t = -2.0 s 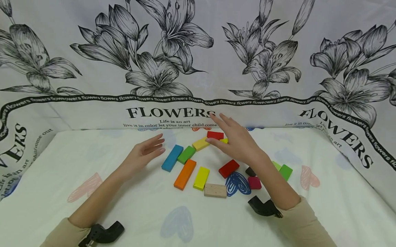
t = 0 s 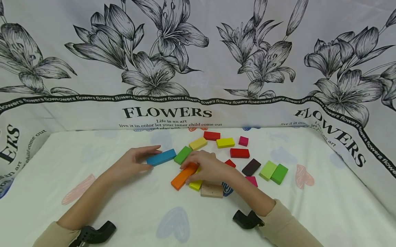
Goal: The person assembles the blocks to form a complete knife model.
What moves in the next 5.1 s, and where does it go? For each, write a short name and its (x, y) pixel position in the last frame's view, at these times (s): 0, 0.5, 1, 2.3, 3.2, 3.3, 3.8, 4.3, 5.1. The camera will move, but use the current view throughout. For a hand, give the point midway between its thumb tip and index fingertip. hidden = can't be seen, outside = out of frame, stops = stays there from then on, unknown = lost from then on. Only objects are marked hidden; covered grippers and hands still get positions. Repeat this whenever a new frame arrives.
long orange block: (184, 176) (186, 173) (188, 169) (188, 165) stops
left hand: (153, 157) (155, 156) (149, 159) (154, 165) (155, 165) (155, 166) (155, 165) (163, 165) (166, 166)
right hand: (178, 177) (181, 175) (182, 171) (184, 166) (182, 165) stops

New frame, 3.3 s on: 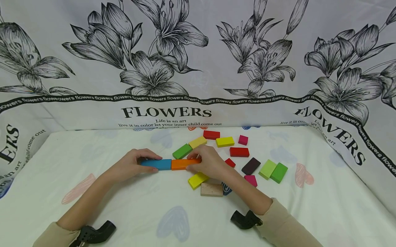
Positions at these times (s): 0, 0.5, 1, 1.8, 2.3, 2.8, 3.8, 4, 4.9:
yellow block: (199, 179) (199, 179) (199, 179) (199, 179) (199, 179) (199, 179) (206, 173) (207, 172) (207, 166)
left hand: (155, 166) (155, 166) (163, 165) stops
right hand: (182, 164) (182, 164) (181, 164) (182, 163) (190, 167) (193, 177) (200, 174) (201, 172) (202, 166)

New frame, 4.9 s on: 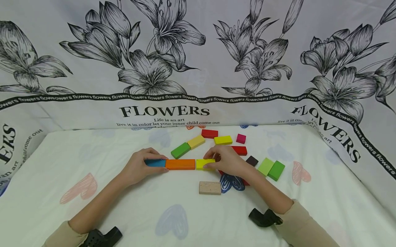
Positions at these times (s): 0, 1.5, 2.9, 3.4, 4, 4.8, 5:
green block: (181, 150) (181, 150) (180, 150) (180, 150) (179, 150) (192, 146) (199, 146)
right hand: (200, 164) (196, 165) (175, 150) (174, 152) (172, 151) (185, 146) (193, 147)

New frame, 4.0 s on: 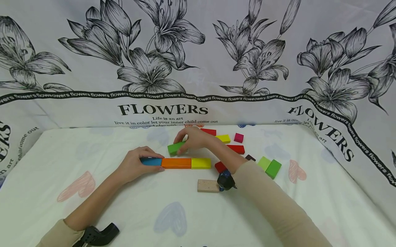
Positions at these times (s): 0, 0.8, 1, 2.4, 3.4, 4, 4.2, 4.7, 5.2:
green block: (178, 148) (190, 144) (197, 144) (219, 153) (220, 159) stops
red block: (220, 167) (220, 167) (220, 167) (229, 171) stops
right hand: (171, 150) (183, 145) (191, 146) (214, 155) (214, 158) (214, 160) stops

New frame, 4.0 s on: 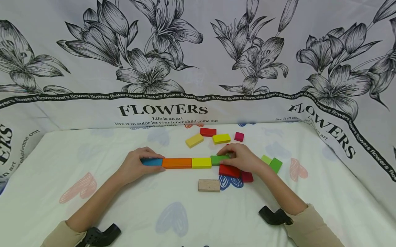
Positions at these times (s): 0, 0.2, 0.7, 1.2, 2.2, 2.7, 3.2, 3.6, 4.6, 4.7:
plain wooden block: (209, 185) (209, 185) (209, 185) (209, 185) (209, 185) (209, 185) (209, 184) (209, 184) (224, 163) (226, 161)
right hand: (215, 159) (215, 160) (215, 161) (215, 161) (216, 164) (206, 177) (203, 185) (203, 186) (220, 165) (222, 162)

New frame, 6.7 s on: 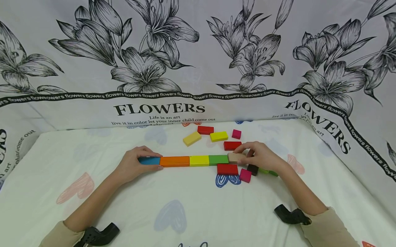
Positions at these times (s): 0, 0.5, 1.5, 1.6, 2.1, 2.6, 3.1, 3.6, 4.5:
right hand: (232, 158) (232, 159) (232, 160) (232, 159) (233, 155) (230, 161) (226, 168) (222, 173) (219, 172)

